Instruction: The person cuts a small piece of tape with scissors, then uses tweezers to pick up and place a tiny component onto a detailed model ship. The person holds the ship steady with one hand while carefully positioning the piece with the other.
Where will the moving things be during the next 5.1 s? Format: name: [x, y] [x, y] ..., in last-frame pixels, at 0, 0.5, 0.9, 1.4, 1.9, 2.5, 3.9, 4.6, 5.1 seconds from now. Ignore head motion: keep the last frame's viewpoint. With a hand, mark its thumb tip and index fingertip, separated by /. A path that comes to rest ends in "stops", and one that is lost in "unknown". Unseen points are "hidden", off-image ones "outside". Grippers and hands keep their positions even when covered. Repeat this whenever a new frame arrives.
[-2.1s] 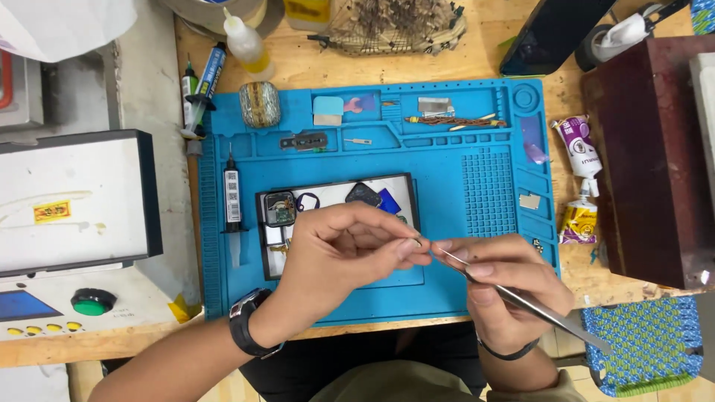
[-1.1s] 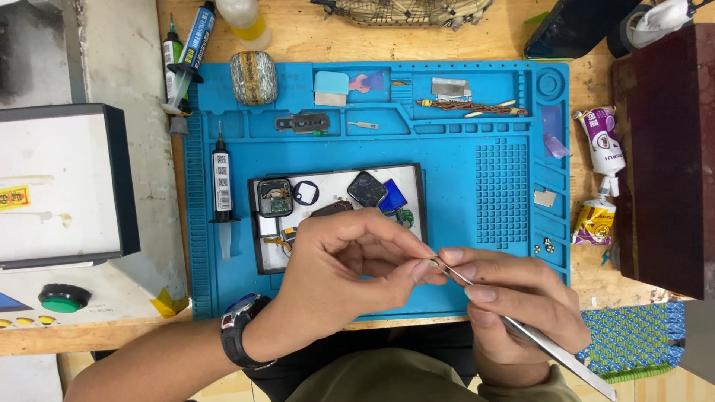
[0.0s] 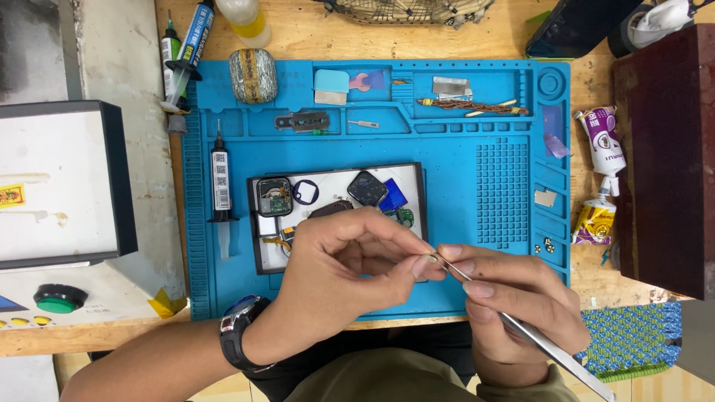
right hand: [473, 297]/[476, 289] [479, 299]/[478, 288] [473, 298]/[474, 285] [471, 297]/[471, 284] [471, 298]/[474, 285] [475, 298]/[474, 287] [467, 295]/[469, 275] [478, 310]/[470, 279] [482, 296]/[467, 282]

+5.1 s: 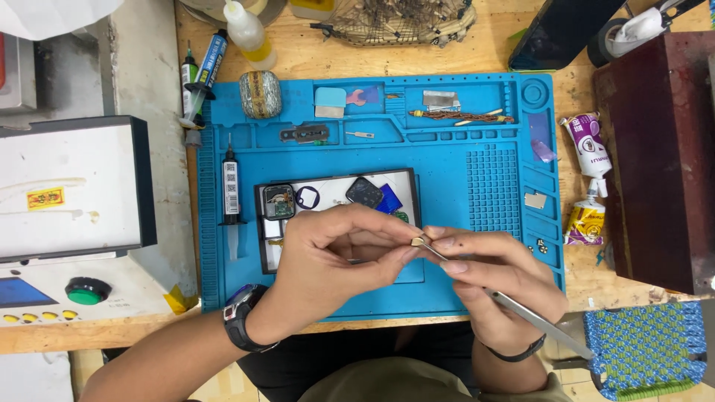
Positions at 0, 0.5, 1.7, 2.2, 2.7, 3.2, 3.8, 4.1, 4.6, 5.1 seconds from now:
metal tweezers: [508, 303] [514, 308] [515, 309] [528, 293] [508, 337] outside outside outside outside outside
tiny gold and black component: [417, 241] [421, 254] [423, 253] [407, 228] [395, 305] [336, 336] [364, 392] outside outside outside
left hand: [411, 261]/[411, 235] [418, 261]/[419, 242] [418, 253]/[418, 241] [404, 243]/[404, 221] [400, 312]/[391, 294] [340, 344]/[334, 339] outside outside outside outside
right hand: [462, 281]/[449, 269] [460, 290]/[450, 280] [461, 296]/[451, 289] [483, 285]/[474, 278] [439, 321]/[424, 311] outside/[386, 385] outside outside outside outside

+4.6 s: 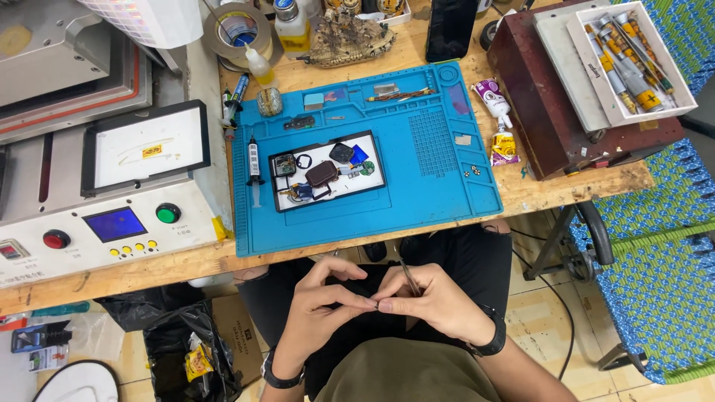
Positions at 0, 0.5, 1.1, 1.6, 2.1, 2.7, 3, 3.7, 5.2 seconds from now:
metal tweezers: [411, 284] [408, 285] [404, 281] [459, 57] [408, 91] [405, 91] [415, 88] [415, 87] [436, 73]
left hand: [370, 304]/[371, 304] [367, 310]/[370, 310] [368, 308]/[370, 294] [281, 322]/[281, 302] [120, 392]/[104, 390] [244, 360]/[245, 317] [319, 126]/[261, 53] [325, 77]/[283, 22] [340, 71]/[307, 16]
right hand: [378, 305]/[375, 304] [377, 312]/[369, 306] [373, 304]/[373, 304] [410, 91]/[409, 85] [390, 121]/[393, 119] [391, 118]/[395, 117] [395, 112]/[400, 112] [395, 110]/[397, 110] [406, 94]/[408, 89]

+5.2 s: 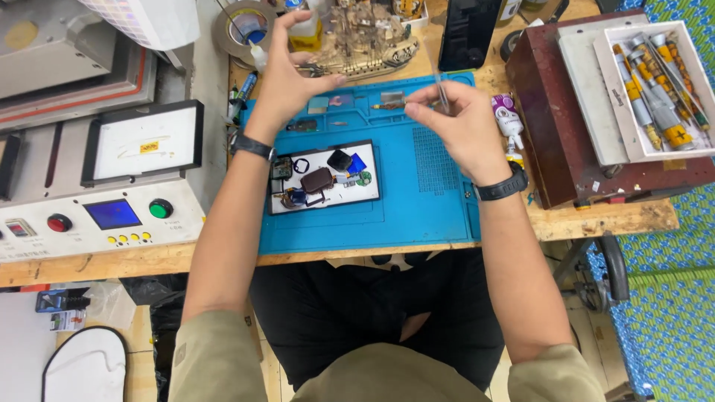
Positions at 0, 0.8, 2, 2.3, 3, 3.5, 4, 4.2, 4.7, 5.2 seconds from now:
metal tweezers: [440, 87] [453, 276] [417, 290] [415, 293] [360, 311] [430, 299] [418, 288] [418, 283] stops
tiny gold and black component: hidden [415, 288] [384, 301] [384, 277] [345, 265] [350, 264] [357, 279] stops
model pirate ship: [362, 48] [380, 204] [378, 204] [385, 203] stops
left hand: [343, 77]/[311, 19] [349, 233]/[320, 188] [353, 237]/[314, 185] [311, 237]/[262, 212] [341, 271]/[342, 263] [343, 265]/[350, 262] [349, 279]/[355, 276] stops
right hand: [407, 107]/[409, 101] [416, 293]/[416, 283] [386, 305]/[386, 296] [384, 275]/[389, 271] [359, 266]/[351, 257] [418, 299]/[397, 294] [408, 290]/[401, 284] [408, 286]/[401, 280] [405, 284]/[399, 279] [400, 283]/[396, 279]

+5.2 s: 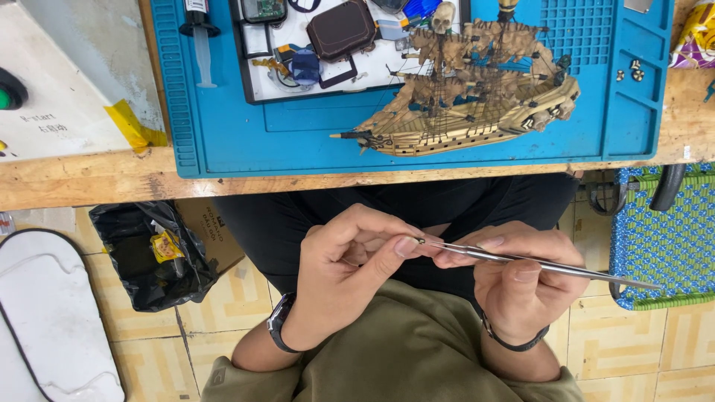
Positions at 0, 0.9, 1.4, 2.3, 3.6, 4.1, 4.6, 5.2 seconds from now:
metal tweezers: [541, 265] [535, 264] [537, 267] [522, 188] [496, 197] [497, 186] [499, 180] [501, 175]
tiny gold and black component: [421, 240] [415, 237] [418, 240] [416, 142] [409, 141] [406, 136] stops
left hand: [409, 245]/[413, 237] [409, 246]/[409, 233] [408, 246]/[411, 234] [358, 325]/[364, 309] [400, 165]/[327, 133] [402, 162]/[325, 134] stops
right hand: [524, 270]/[489, 244] [521, 268]/[487, 240] [523, 271]/[485, 242] [516, 176]/[510, 170] [498, 185]/[483, 173] [494, 173]/[480, 165] [497, 167]/[477, 163] [494, 162]/[474, 155]

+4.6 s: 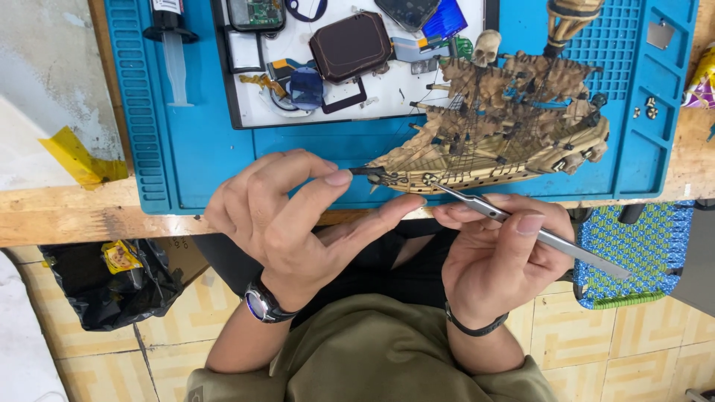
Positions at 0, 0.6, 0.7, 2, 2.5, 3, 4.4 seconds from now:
metal tweezers: [531, 230] [534, 226] [534, 226] [537, 227] [535, 227] [535, 226] [534, 214]
right hand: [532, 218]/[502, 205] [530, 213]/[499, 197] [531, 212]/[499, 196] [537, 213]/[502, 197] [527, 215]/[504, 197] [528, 214]/[504, 197] [533, 201]/[497, 201]

